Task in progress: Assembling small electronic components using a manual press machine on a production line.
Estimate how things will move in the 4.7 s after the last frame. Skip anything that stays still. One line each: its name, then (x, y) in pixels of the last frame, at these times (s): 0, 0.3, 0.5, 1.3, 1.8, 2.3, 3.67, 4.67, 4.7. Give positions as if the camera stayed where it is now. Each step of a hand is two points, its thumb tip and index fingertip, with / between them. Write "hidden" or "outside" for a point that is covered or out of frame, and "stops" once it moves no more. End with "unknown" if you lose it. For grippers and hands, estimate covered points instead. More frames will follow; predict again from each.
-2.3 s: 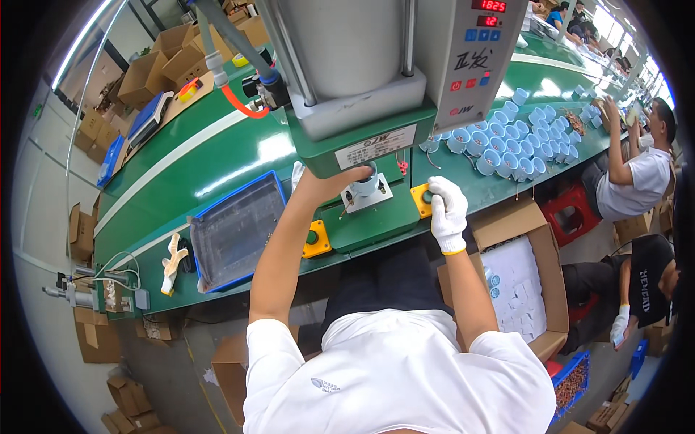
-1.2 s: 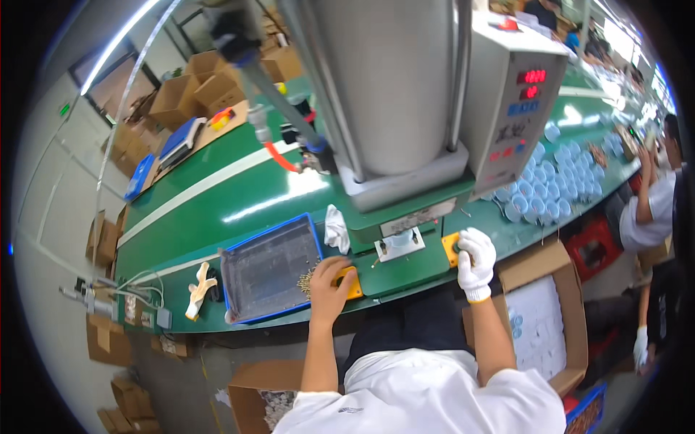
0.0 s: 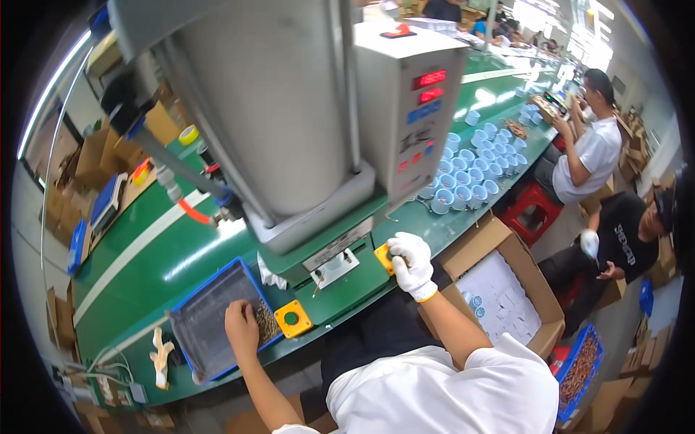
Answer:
light blue plastic cup with wire: (332, 264) (332, 264) (340, 264) (370, 248) (402, 224) hidden hidden hidden hidden
light blue plastic cup with wire: hidden hidden hidden hidden hidden hidden (405, 206) (326, 263) (325, 263)
left hand: (249, 307)/(248, 306) (254, 310)/(251, 307) (257, 306)/(254, 303) (257, 307)/(255, 304) (256, 307)/(254, 303) (257, 306)/(256, 303) (257, 307)/(255, 303) (290, 316)/(288, 313) (289, 317)/(287, 314)
right hand: (395, 257)/(394, 249) (379, 254)/(381, 231) (337, 264)/(346, 229) (354, 250)/(356, 227) (386, 211)/(389, 201) (365, 160)/(367, 157) (382, 213)/(389, 200) (326, 267)/(323, 242) (329, 269)/(323, 243)

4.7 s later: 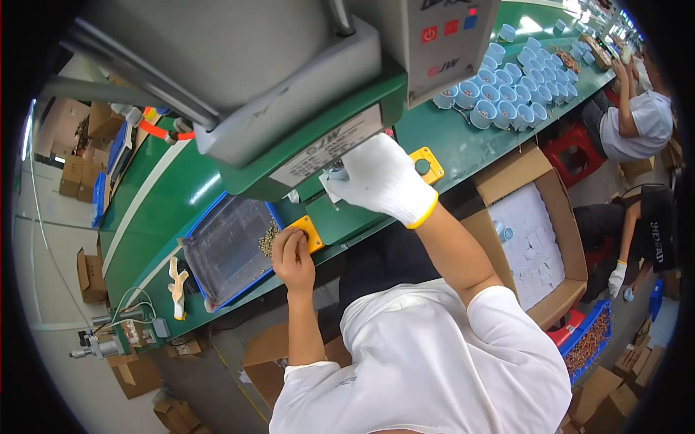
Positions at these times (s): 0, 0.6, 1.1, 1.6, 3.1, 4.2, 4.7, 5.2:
left hand: (302, 235)/(299, 232) (306, 234)/(305, 233) (308, 214)/(305, 218) (320, 216)/(313, 214) (309, 229)/(299, 225) (271, 221)/(268, 212) (274, 223)/(270, 219) (266, 219)/(264, 216)
right hand: (345, 181)/(338, 150) (422, 166)/(418, 160) (426, 160)/(422, 149) (426, 159)/(422, 149) (431, 167)/(427, 163) (422, 157)/(420, 148) (422, 157)/(419, 148) (367, 180)/(377, 143)

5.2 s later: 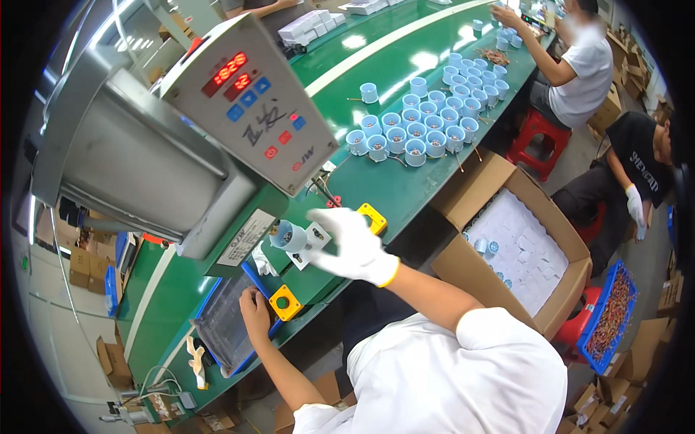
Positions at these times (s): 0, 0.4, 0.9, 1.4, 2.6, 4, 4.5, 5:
light blue plastic cup with wire: (289, 237) (309, 221) (310, 131) hidden hidden hidden hidden hidden
light blue plastic cup with wire: (356, 141) (356, 141) (356, 141) (358, 140) (297, 244) (292, 247) stops
left hand: (260, 294)/(258, 293) (258, 290)/(260, 287) (278, 287)/(279, 288) (282, 285)/(281, 285) (278, 293)/(283, 291) (289, 275)/(286, 274) (293, 273)/(289, 273) (286, 264)/(280, 262)
right hand: (317, 247)/(316, 215) (301, 233)/(308, 220) (310, 136)/(313, 135) (358, 146)/(354, 134) (294, 254)/(283, 221) (375, 208)/(369, 200) (383, 203)/(376, 194) (383, 202)/(377, 194)

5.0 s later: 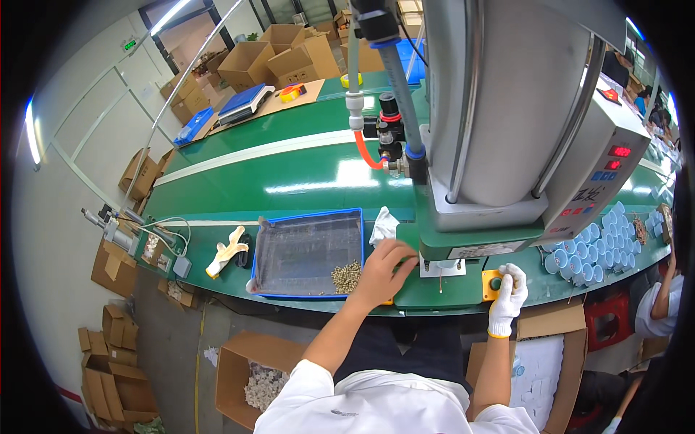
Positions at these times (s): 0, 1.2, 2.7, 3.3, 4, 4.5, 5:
left hand: (415, 261)/(412, 255) (449, 246)/(458, 230) (337, 289)/(333, 286) (340, 286)/(342, 284) (359, 296)/(368, 264) stops
right hand: (507, 276)/(508, 266) (507, 279)/(508, 268) (509, 288)/(511, 277) (519, 289)/(523, 277) (521, 297)/(534, 290) (523, 297)/(540, 295) (535, 300)/(550, 299)

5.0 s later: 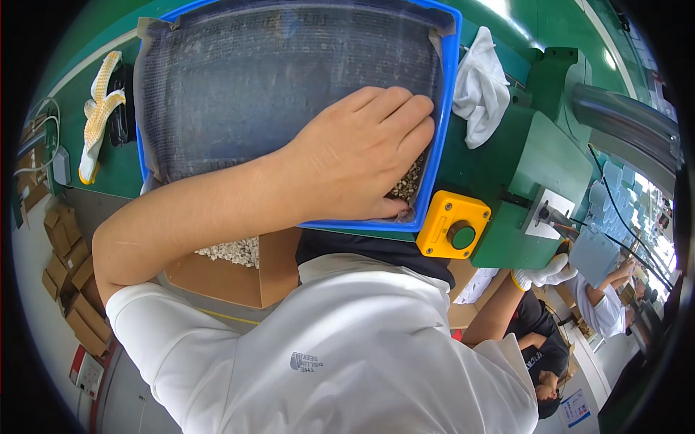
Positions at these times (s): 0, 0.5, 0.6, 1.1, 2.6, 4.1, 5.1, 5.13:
left hand: (395, 192)/(424, 127) (390, 186)/(419, 115) (390, 187)/(417, 115) (383, 170)/(402, 131) (355, 107)/(355, 103) (404, 193)/(409, 193) (472, 163)/(466, 155) (472, 167)/(469, 158)
right hand: (555, 245)/(565, 253) (559, 243)/(569, 239) (558, 243)/(568, 237) (557, 244)/(568, 234) (595, 110)/(599, 109) (565, 263)/(588, 265) (564, 222)/(568, 212) (561, 223)/(568, 214)

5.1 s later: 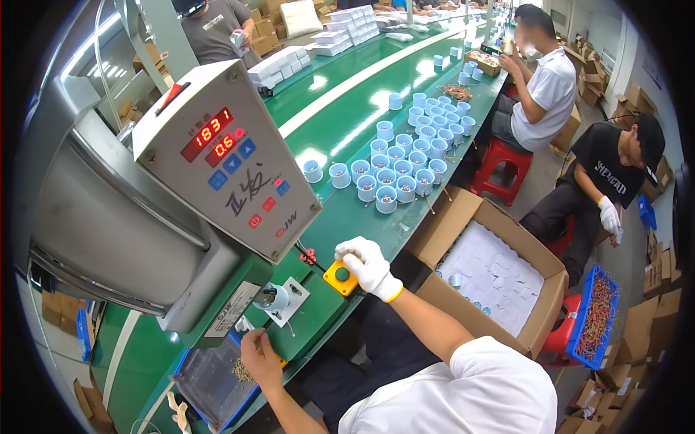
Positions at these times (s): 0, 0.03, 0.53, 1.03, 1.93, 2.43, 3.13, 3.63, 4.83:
left hand: (262, 334)/(261, 334) (263, 335)/(262, 334) (265, 328)/(264, 331) (269, 293)/(254, 278) (276, 281)/(269, 278) (275, 295)/(269, 288) (271, 354)/(267, 356) (253, 363)/(250, 362) (244, 366)/(242, 367)
right hand: (347, 256)/(339, 251) (347, 259)/(339, 253) (351, 259)/(344, 254) (351, 256)/(342, 251) (363, 244)/(353, 240) (360, 254)/(354, 246) (373, 251)/(363, 245) (366, 250)/(357, 246) (310, 209)/(311, 198)

